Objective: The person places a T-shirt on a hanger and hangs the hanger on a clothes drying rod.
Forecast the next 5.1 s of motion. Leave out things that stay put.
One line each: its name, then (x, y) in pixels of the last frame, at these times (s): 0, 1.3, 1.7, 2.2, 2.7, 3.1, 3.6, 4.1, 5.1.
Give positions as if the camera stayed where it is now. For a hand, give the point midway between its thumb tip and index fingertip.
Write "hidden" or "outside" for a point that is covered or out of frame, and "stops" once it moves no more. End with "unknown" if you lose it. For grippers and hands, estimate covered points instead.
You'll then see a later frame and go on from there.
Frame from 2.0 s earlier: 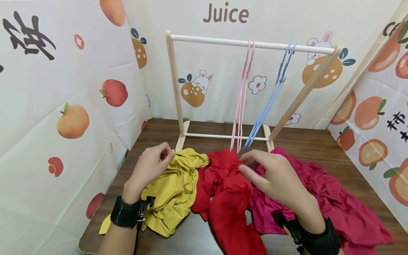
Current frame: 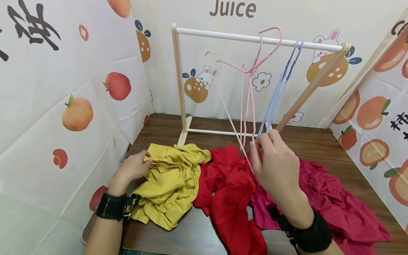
yellow T-shirt: (169, 183) (176, 175) (180, 170) (185, 145) (186, 152) (188, 153) (189, 154) (192, 152) (196, 150)
pink wire hanger: (241, 96) (210, 122) (219, 106) (238, 81) (238, 94) (246, 103) (243, 113) (234, 118) (223, 119)
left hand: (150, 160) (164, 132) (181, 112) (176, 72) (175, 105) (174, 110) (172, 109) (176, 108) (184, 111)
right hand: (257, 147) (254, 163) (267, 149) (292, 134) (294, 138) (304, 141) (312, 145) (302, 146) (290, 147)

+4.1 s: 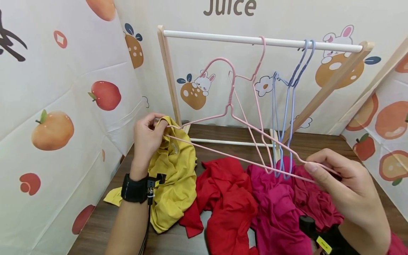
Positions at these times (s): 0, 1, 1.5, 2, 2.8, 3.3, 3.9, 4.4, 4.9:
yellow T-shirt: (175, 178) (175, 180) (175, 181) (175, 182) (178, 183) stops
pink wire hanger: (229, 132) (216, 133) (208, 135) (200, 137) (194, 139) (194, 139) (193, 139) (188, 140) (189, 144)
left hand: (165, 119) (173, 122) (170, 124) (168, 126) (173, 127) (178, 128) (182, 126) (178, 125) (180, 130)
right hand: (312, 169) (297, 169) (286, 171) (276, 174) (267, 179) (270, 177) (271, 176) (268, 182) (217, 195)

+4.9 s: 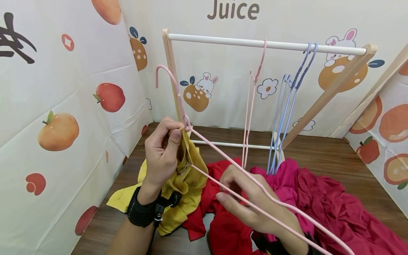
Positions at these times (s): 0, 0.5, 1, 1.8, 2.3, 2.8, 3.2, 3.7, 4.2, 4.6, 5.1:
yellow T-shirt: (183, 186) (178, 189) (179, 186) (176, 185) (174, 187) (183, 191) (187, 192) (189, 194) (190, 194) (191, 194) (198, 197)
pink wire hanger: (193, 145) (200, 150) (198, 150) (174, 136) (158, 129) (151, 128) (149, 128) (148, 129) (156, 134) (170, 141) (194, 152)
left hand: (184, 130) (191, 135) (190, 133) (161, 119) (142, 114) (137, 115) (136, 115) (139, 116) (150, 122) (161, 129) (185, 142)
right hand: (220, 196) (186, 195) (184, 200) (204, 202) (216, 195) (231, 192) (234, 194) (240, 199) (242, 198) (238, 196) (235, 193)

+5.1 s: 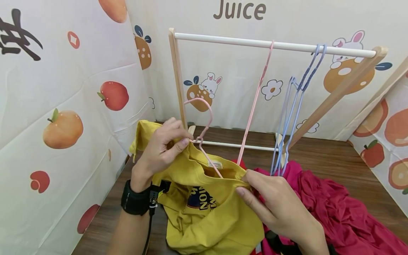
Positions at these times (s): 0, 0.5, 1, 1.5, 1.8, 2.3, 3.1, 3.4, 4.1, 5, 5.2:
pink wire hanger: (199, 152) (211, 162) (212, 161) (213, 159) (209, 157) (206, 154) (198, 147) (197, 146) (197, 141) (193, 147) (193, 147)
left hand: (190, 142) (204, 150) (204, 148) (192, 140) (185, 136) (174, 134) (162, 126) (160, 125) stops
right hand: (241, 195) (239, 194) (231, 191) (235, 183) (236, 183) (239, 182) (245, 180) (246, 180) (254, 181) (248, 209) (247, 211)

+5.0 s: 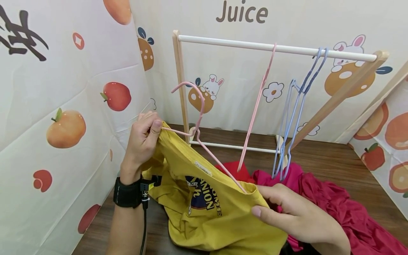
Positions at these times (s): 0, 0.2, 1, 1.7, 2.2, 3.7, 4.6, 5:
yellow T-shirt: (210, 200) (211, 202) (205, 193) (183, 166) (178, 168) (191, 166) stops
pink wire hanger: (196, 147) (196, 147) (227, 127) (215, 75) (195, 78) (194, 95) stops
pink wire hanger: (255, 113) (255, 113) (255, 113) (255, 113) (255, 113) (255, 113) (263, 108) (262, 108)
left hand: (160, 126) (161, 125) (175, 119) (168, 119) (166, 120) (179, 134) (184, 136) (235, 182)
right hand: (250, 209) (249, 212) (239, 198) (201, 135) (179, 120) (239, 151) (262, 134) (265, 131)

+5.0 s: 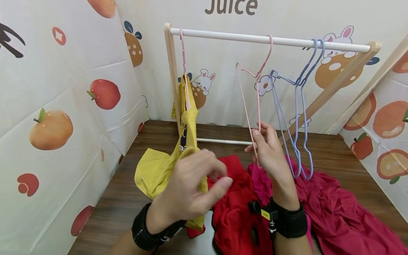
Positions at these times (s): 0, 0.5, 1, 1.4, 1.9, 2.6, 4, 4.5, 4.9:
pink wire hanger: (252, 103) (249, 97) (254, 92) (256, 91) (258, 92) (248, 90) (290, 99) (275, 107) (257, 113)
red T-shirt: (235, 209) (235, 209) (237, 209) (238, 209) (236, 209) (243, 210) (264, 199) (263, 195) (227, 198)
left hand: (225, 178) (248, 192) (237, 191) (237, 193) (237, 181) (244, 170) (214, 158) (203, 138) (201, 139)
right hand: (256, 126) (260, 125) (267, 125) (270, 126) (273, 128) (268, 145) (306, 161) (307, 164) (301, 167)

